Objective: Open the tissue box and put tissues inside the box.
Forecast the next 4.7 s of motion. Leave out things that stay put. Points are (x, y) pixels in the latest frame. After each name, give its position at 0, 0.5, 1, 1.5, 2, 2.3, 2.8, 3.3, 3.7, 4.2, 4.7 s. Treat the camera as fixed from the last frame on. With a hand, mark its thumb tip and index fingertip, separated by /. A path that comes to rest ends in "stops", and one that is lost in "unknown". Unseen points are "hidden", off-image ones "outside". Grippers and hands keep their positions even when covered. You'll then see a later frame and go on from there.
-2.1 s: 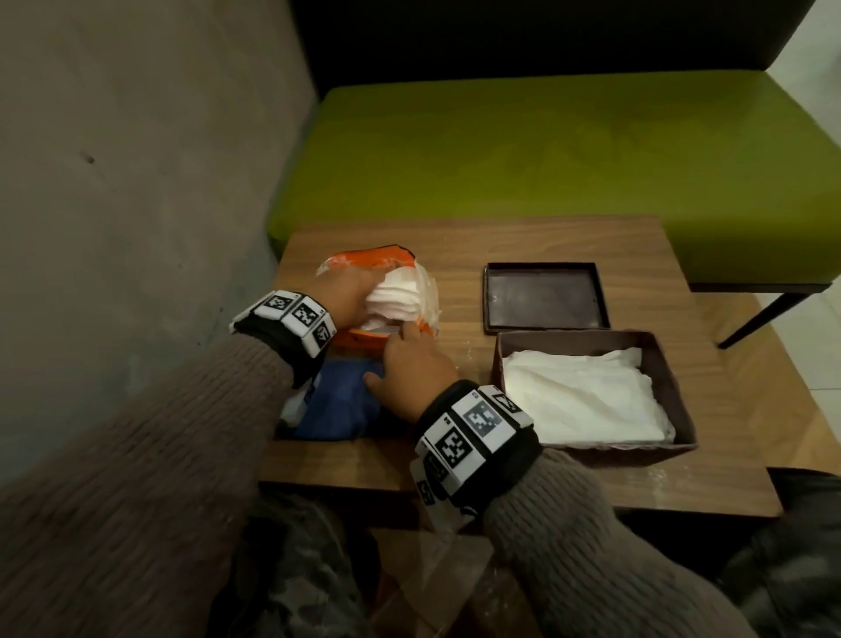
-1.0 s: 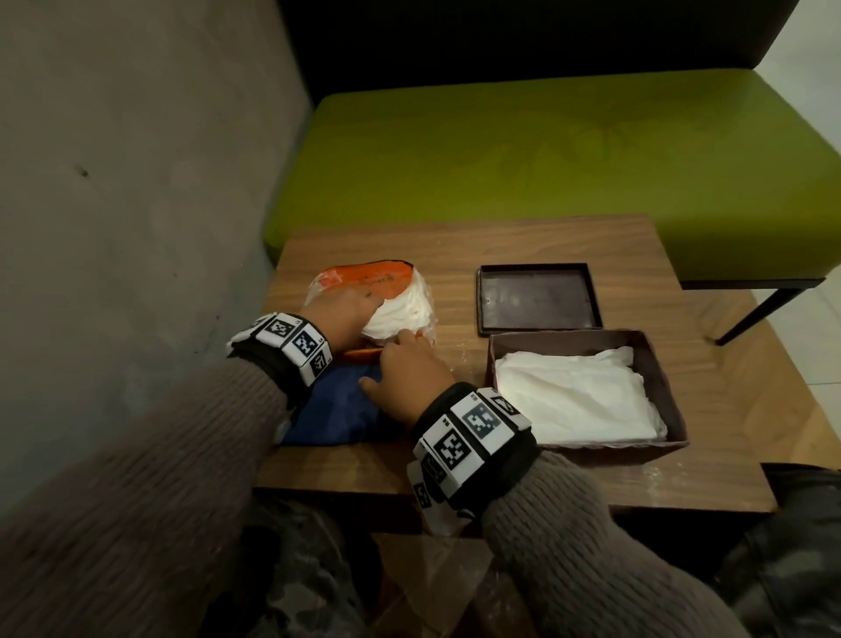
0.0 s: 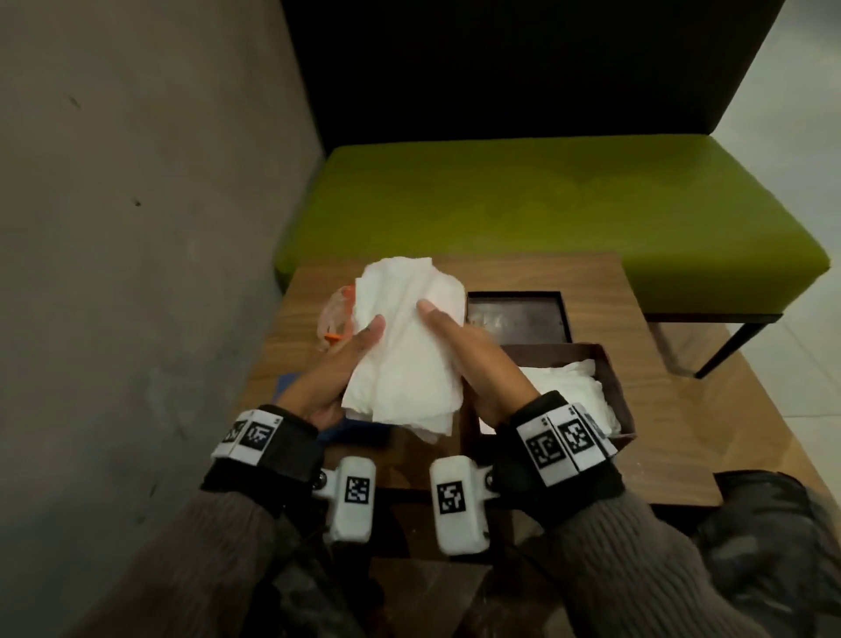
stack of white tissues: (406, 346) (455, 375) (458, 382) (457, 390) (469, 394) (461, 413) (490, 376) (536, 341) (541, 383) (536, 390) (541, 392)
left hand: (392, 315)/(402, 317) (442, 357)/(451, 342) (430, 374)/(443, 366) (444, 358)/(453, 359) (480, 381)/(467, 344) (484, 432)/(482, 376) (451, 362)/(458, 347) (476, 331)/(478, 318) (499, 360)/(486, 369) (516, 395)/(515, 365) (450, 330)/(472, 325)
right hand: (418, 299)/(407, 317) (480, 323)/(487, 332) (471, 317)/(467, 321) (471, 338)/(488, 331) (493, 311)/(475, 330) (471, 346)/(532, 293) (517, 349)/(507, 336) (572, 345)/(561, 325) (590, 366)/(594, 357) (558, 391)/(559, 353) (490, 407)/(503, 369)

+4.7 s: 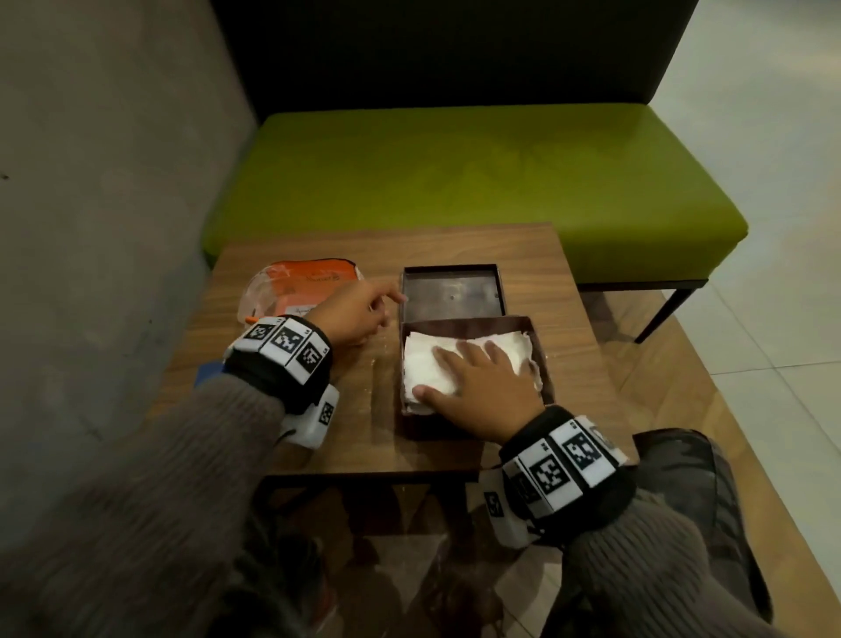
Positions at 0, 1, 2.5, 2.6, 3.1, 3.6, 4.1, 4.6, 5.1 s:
stack of white tissues: (467, 368) (506, 369) hidden hidden hidden hidden hidden hidden hidden
brown woven tissue box: (473, 378) (473, 378) (473, 378) (481, 381) (471, 304) (463, 354) (463, 357) (458, 356) (456, 357)
dark brown plastic box lid: (452, 292) (489, 207) (480, 362) (478, 360) hidden hidden hidden hidden hidden
left hand: (379, 309)/(403, 303) (392, 211)/(397, 190) (448, 319)/(426, 294) (412, 309)/(400, 325) (395, 274)/(397, 289) (403, 392)/(412, 345) (461, 344)/(468, 328) (464, 327)/(458, 326) (427, 301)/(429, 298)
right hand: (417, 386)/(434, 346) (583, 263)/(581, 238) (501, 329)/(525, 291) (536, 323)/(555, 320) (539, 260)/(524, 277) (504, 393)/(526, 333) (451, 360)/(516, 301) (452, 361)/(517, 299) (456, 367)/(517, 307)

